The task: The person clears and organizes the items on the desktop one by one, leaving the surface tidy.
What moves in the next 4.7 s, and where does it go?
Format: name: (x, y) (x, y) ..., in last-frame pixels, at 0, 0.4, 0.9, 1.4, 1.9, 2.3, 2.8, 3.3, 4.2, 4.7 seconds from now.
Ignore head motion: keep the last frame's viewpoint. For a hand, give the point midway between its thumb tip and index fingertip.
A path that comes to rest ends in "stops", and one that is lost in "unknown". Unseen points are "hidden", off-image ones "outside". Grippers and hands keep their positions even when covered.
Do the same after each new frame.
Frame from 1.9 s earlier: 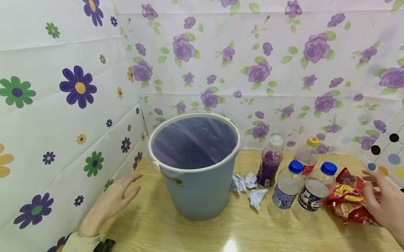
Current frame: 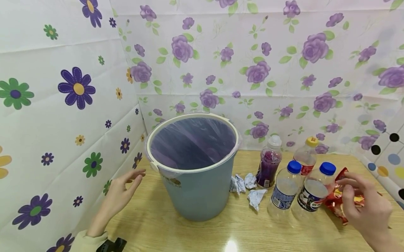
left hand: (143, 172) (142, 168) (143, 165) (145, 162) (145, 156) (145, 150) (143, 142) (147, 139) stops
right hand: (341, 178) (326, 184) (305, 187) (286, 191) (271, 194) (260, 197) (251, 198) (247, 202) (246, 202) (250, 205)

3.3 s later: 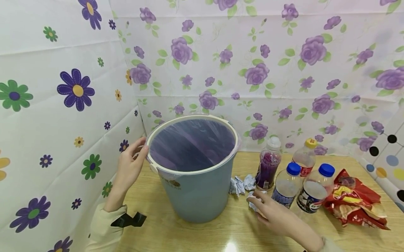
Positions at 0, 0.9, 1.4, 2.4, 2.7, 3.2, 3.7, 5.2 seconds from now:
crumpled white paper ball: (253, 203) (255, 197) (255, 197) (247, 192) (247, 187) (248, 181) (252, 175) (251, 160)
right hand: (247, 203) (245, 204) (249, 207) (244, 193) (245, 188) (248, 182) (253, 178) (255, 168)

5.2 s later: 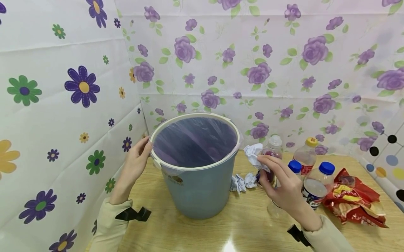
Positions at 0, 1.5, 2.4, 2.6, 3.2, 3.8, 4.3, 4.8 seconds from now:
crumpled white paper ball: (254, 155) (220, 139) hidden hidden hidden hidden hidden hidden
right hand: (257, 165) (225, 148) (241, 151) (243, 152) (241, 160) (235, 169) (233, 176) (233, 180)

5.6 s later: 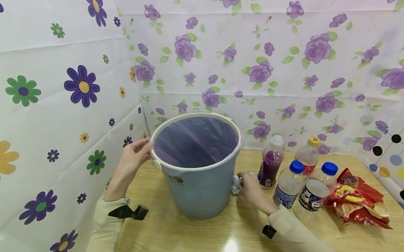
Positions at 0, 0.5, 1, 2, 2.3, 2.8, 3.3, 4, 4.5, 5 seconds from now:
crumpled white paper ball: (237, 183) (239, 182) (241, 178) (242, 173) (243, 171) (244, 168) (244, 165) (243, 162) (244, 161) (248, 158)
right hand: (236, 179) (239, 176) (241, 174) (243, 169) (244, 167) (244, 164) (245, 161) (245, 160) (247, 158) (249, 154)

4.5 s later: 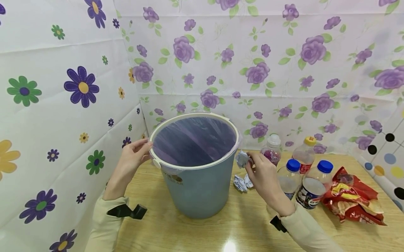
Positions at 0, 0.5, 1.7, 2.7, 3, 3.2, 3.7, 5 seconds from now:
crumpled white paper ball: (242, 160) (245, 156) (251, 147) (255, 138) (257, 135) (257, 133) (255, 129) (241, 125)
right hand: (245, 157) (247, 153) (254, 145) (259, 136) (261, 132) (262, 130) (261, 123) (248, 117)

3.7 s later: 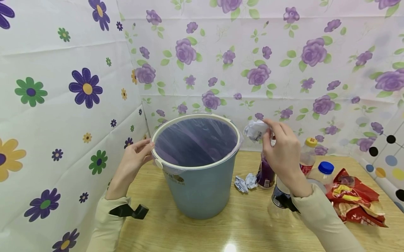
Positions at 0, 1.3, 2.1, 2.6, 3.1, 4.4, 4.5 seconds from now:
crumpled white paper ball: (256, 130) (242, 126) (232, 125) (226, 128) (222, 130) hidden hidden
right hand: (262, 124) (249, 118) (239, 118) (232, 119) (228, 122) (236, 125) (238, 126)

